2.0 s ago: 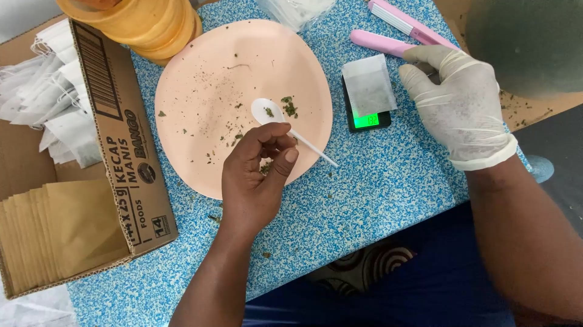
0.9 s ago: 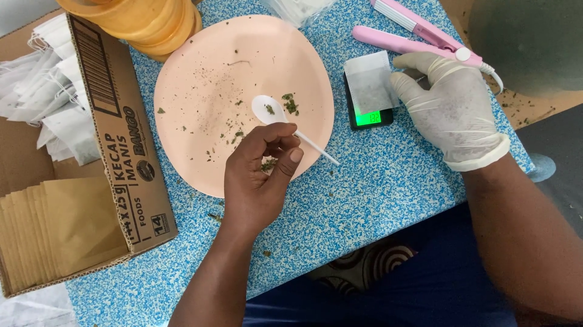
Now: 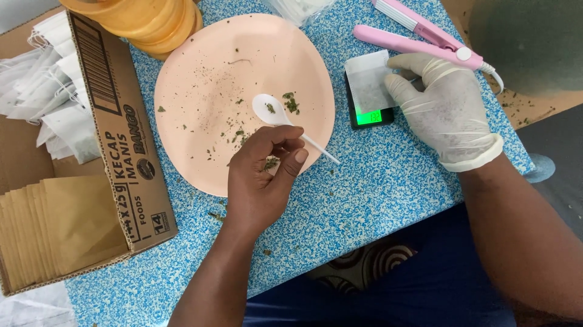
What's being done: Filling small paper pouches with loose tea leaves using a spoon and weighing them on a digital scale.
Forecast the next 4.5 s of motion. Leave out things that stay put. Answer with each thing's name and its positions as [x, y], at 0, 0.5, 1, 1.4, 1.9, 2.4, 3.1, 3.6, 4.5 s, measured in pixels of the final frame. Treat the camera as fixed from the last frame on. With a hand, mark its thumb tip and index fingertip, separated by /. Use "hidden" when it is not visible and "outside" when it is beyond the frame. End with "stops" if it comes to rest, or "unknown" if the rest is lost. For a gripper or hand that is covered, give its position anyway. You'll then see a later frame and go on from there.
white paper tea pouch: [372, 82] [371, 81] [372, 82] [372, 82] [371, 82] [371, 83] [374, 82] [364, 86] [287, 140]
right hand: [390, 80]/[388, 60] [386, 84]/[389, 63] [386, 83]/[387, 64] [388, 86]/[388, 65] [385, 83]/[388, 65] [383, 86]/[386, 65] [385, 90]/[389, 63] [378, 97]/[374, 60] [309, 152]/[311, 132]

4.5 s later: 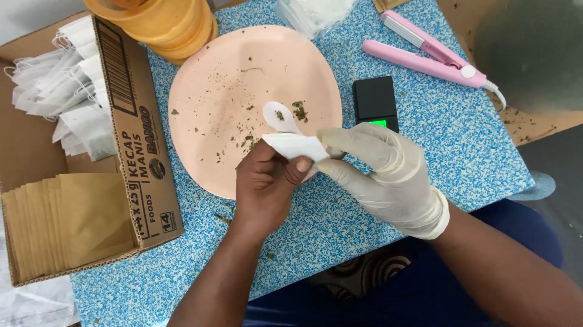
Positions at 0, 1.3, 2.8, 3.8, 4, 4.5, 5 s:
white paper tea pouch: [297, 147] [295, 147] [244, 127] [284, 145] [285, 145] [270, 131] [240, 134]
white plastic spoon: [293, 129] [293, 129] [306, 121] [313, 106] [311, 108] [322, 90] [302, 118]
left hand: [305, 162]/[303, 140] [285, 148]/[292, 152] [222, 123]/[229, 121] [265, 140]/[275, 134] [266, 140]/[275, 138] [251, 133]/[260, 129] [227, 130]/[237, 142]
right hand: [318, 159]/[321, 140] [313, 148]/[313, 126] [322, 123]/[320, 125] [337, 107]/[330, 100] [336, 107]/[329, 102] [347, 98]/[341, 87] [334, 114]/[314, 113]

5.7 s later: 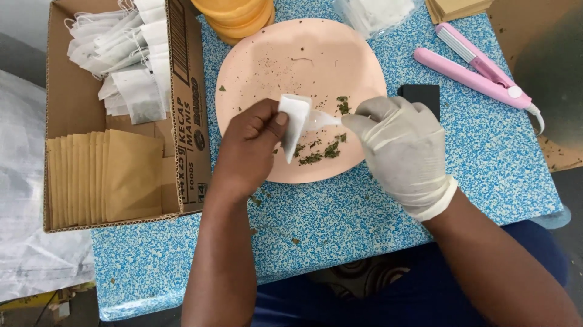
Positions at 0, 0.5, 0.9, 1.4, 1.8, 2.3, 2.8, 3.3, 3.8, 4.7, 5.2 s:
white paper tea pouch: [294, 124] [276, 113] [288, 121] [301, 134] [306, 138] [294, 122] [302, 119] [324, 128] [328, 130] [330, 130] [333, 132]
white plastic spoon: [335, 121] [332, 128] [329, 142] [327, 134] [324, 140] [337, 138] [362, 122] [383, 120] stops
left hand: [283, 117]/[294, 125] [267, 106]/[275, 127] [277, 114]/[281, 129] [292, 126]/[291, 143] [298, 129]/[294, 145] [282, 112]/[287, 130] [290, 111]/[298, 120] [311, 121]/[312, 135] [315, 122]/[321, 131] [318, 123]/[325, 128] [321, 124]/[329, 128]
right hand: [372, 115]/[349, 120] [365, 118]/[344, 127] [356, 128]/[338, 141] [373, 130]/[344, 132] [357, 139]/[339, 141] [358, 136]/[343, 139] [377, 122]/[366, 120] [417, 104]/[406, 91] [439, 120]/[424, 110] [431, 120]/[419, 111] [429, 120]/[419, 110]

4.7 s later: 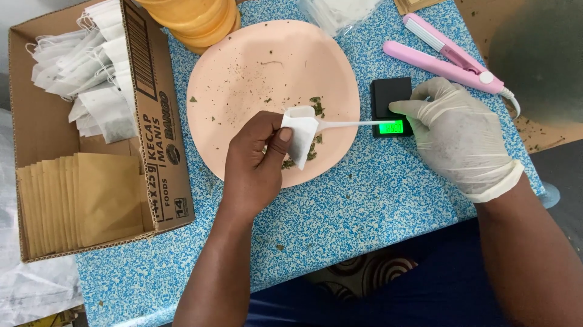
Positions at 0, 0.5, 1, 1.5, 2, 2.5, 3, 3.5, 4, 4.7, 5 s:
white paper tea pouch: [300, 134] [302, 136] [307, 139] [324, 147] [326, 148] [338, 157] [333, 153] [335, 149] stops
left hand: [286, 129]/[295, 132] [288, 129]/[299, 132] [292, 131]/[301, 135] [308, 140]/[312, 142] [310, 143]/[312, 145] [328, 156]/[327, 155] [321, 149]/[322, 145] [325, 151]/[323, 150] [331, 155]/[328, 150] [333, 155]/[329, 154] [333, 155]/[327, 155]
right hand: [407, 114]/[394, 105] [404, 113]/[394, 105] [407, 109]/[394, 105] [371, 131]/[362, 111] [361, 139]/[357, 120] [345, 157]/[337, 132] [339, 165]/[332, 139] stops

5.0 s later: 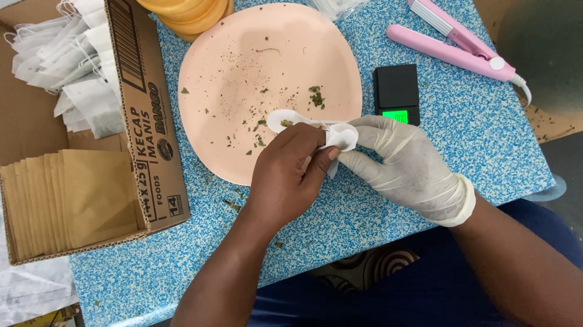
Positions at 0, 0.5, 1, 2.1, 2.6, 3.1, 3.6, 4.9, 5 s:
white paper tea pouch: [341, 143] [341, 142] [341, 143] [340, 144] [339, 144] [336, 142] [310, 127] [325, 129] [310, 120]
left hand: [334, 150]/[328, 149] [335, 150]/[329, 149] [334, 150]/[330, 147] [334, 152]/[336, 140] [334, 151]/[335, 143] [325, 147]/[323, 146] [298, 127]/[292, 137] [324, 140]/[319, 133] [314, 134]/[307, 131]
right hand: [339, 156]/[331, 133] [339, 156]/[331, 133] [336, 154]/[328, 133] [336, 155]/[328, 134] [338, 156]/[329, 135] [339, 154]/[330, 135] [391, 102]/[376, 86] [342, 134]/[341, 117] [350, 121]/[341, 112]

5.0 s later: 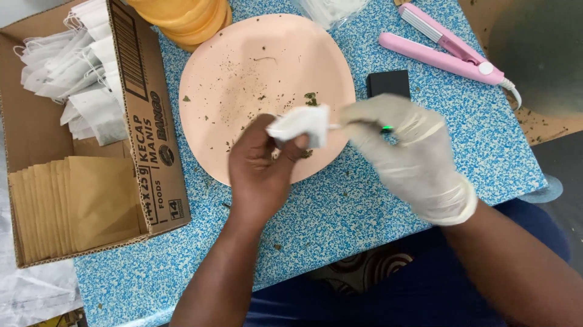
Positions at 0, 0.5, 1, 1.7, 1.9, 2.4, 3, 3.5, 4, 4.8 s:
white paper tea pouch: [302, 125] [234, 104] [306, 130] [318, 136] [360, 104] [389, 84] [302, 135] stops
left hand: [306, 139]/[300, 135] [247, 113]/[231, 95] [316, 145]/[303, 120] [328, 154]/[317, 136] [323, 149]/[318, 138] [325, 149]/[319, 128] [311, 142]/[304, 128] stops
right hand: [341, 125]/[331, 118] [414, 81]/[403, 61] [335, 141]/[324, 125] [339, 143]/[336, 132] [386, 110]/[371, 87] [394, 100]/[393, 83] [417, 90]/[405, 73] [416, 114]/[402, 98] [415, 117]/[398, 101] [415, 115]/[398, 92]

